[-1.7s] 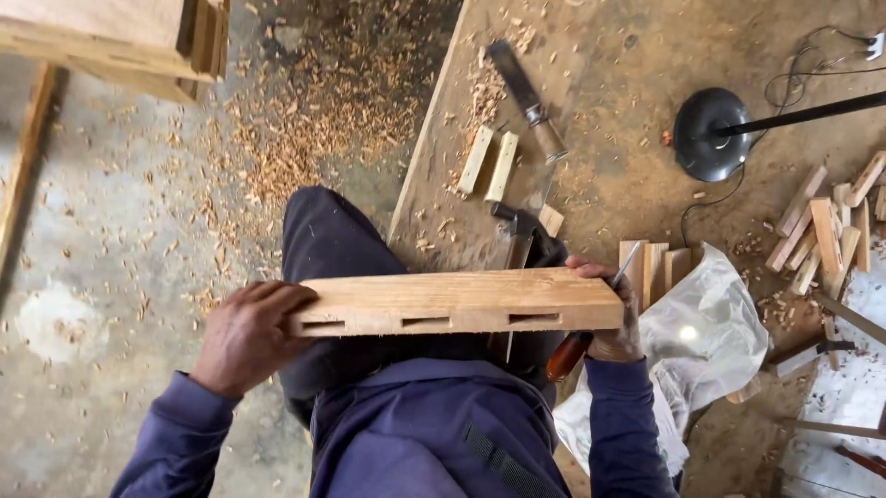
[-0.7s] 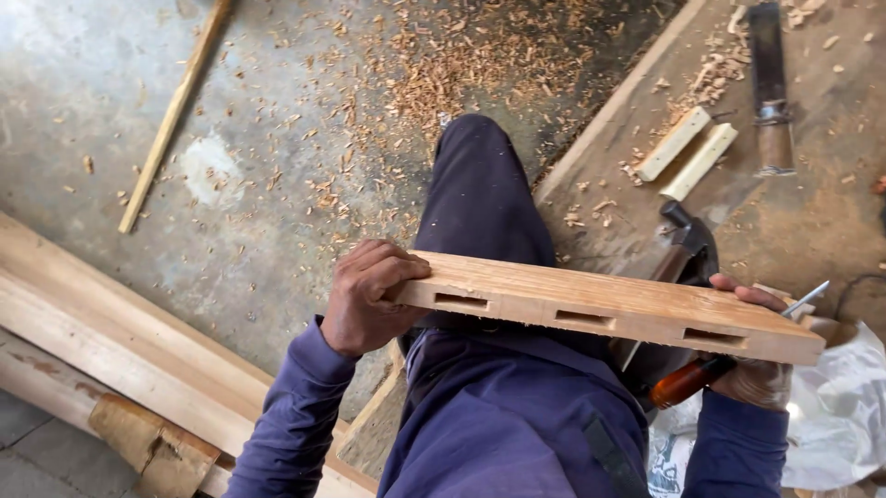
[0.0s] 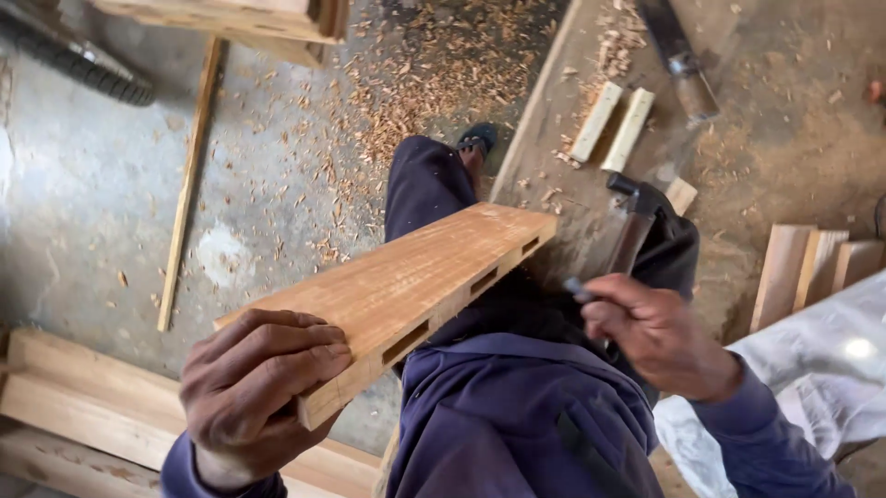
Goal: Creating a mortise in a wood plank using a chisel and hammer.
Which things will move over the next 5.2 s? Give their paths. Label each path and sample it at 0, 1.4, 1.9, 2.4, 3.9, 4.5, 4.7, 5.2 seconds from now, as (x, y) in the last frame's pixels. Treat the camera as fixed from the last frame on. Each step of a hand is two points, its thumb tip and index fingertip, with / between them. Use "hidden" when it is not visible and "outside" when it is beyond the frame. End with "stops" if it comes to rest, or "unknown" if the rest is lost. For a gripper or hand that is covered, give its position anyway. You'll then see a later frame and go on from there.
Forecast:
wooden plank with three mortises: (401, 293) (483, 250) (480, 244) (494, 250) (473, 248) (466, 252) stops
chisel with red-brown handle: (630, 318) (611, 288) (646, 319) (632, 365) (608, 304) (589, 302) (607, 308) (599, 357)
left hand: (358, 368)/(336, 348) (435, 323)/(451, 285) (438, 322)/(457, 286) (477, 348)/(495, 314) (426, 330)/(438, 299) (424, 339)/(437, 308) (421, 338)/(427, 306) (414, 326)/(423, 290)
right hand: (599, 302)/(589, 296) (531, 274)/(544, 253) (573, 322)/(584, 314) (550, 373)/(539, 342) (511, 306)/(523, 298) (502, 317)/(511, 315) (527, 316)/(525, 310) (602, 315)/(574, 319)

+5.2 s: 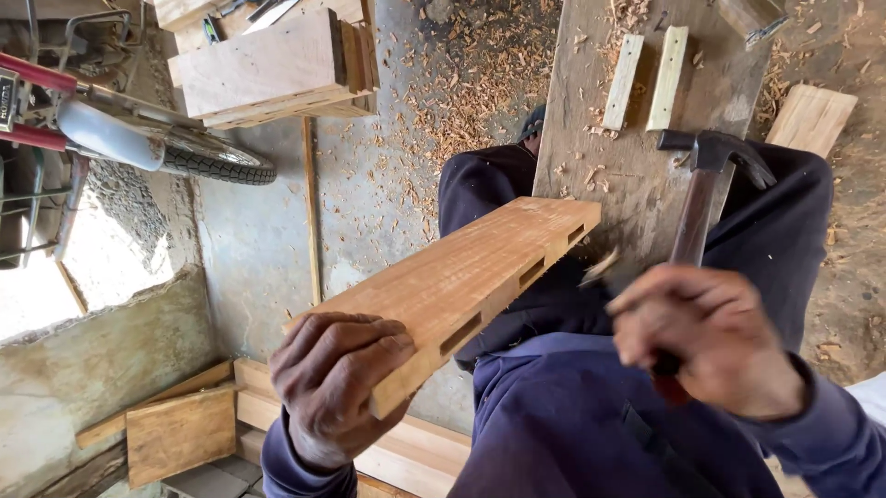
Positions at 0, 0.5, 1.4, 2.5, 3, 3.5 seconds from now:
wooden plank with three mortises: (446, 286) (449, 288) (456, 284) (444, 279) (468, 286) (448, 267)
chisel with red-brown handle: (658, 353) (638, 379) (669, 373) (633, 351) (675, 398) (600, 331)
left hand: (419, 363)/(401, 337) (428, 370)/(446, 337) (475, 370)/(479, 346) (465, 355)/(433, 328) (507, 378)/(499, 359) (470, 342)/(432, 313)
right hand: (650, 304)/(625, 311) (637, 420)/(631, 345) (665, 414)/(614, 356) (610, 391)/(555, 332) (662, 412)/(626, 365) (610, 333)/(543, 314)

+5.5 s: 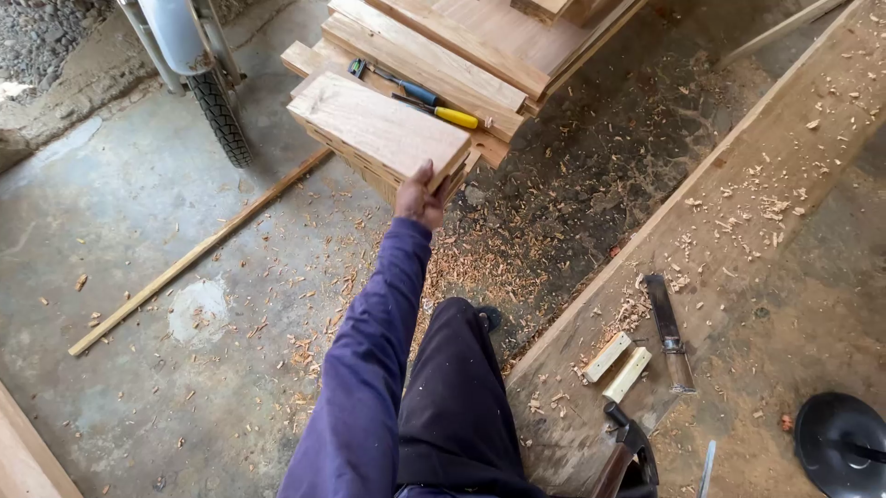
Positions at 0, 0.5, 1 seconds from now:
wooden plank with three mortises: (378, 127) (416, 91) (416, 91)
left hand: (423, 160)/(424, 172) (453, 291)/(453, 305) (457, 305)/(453, 296)

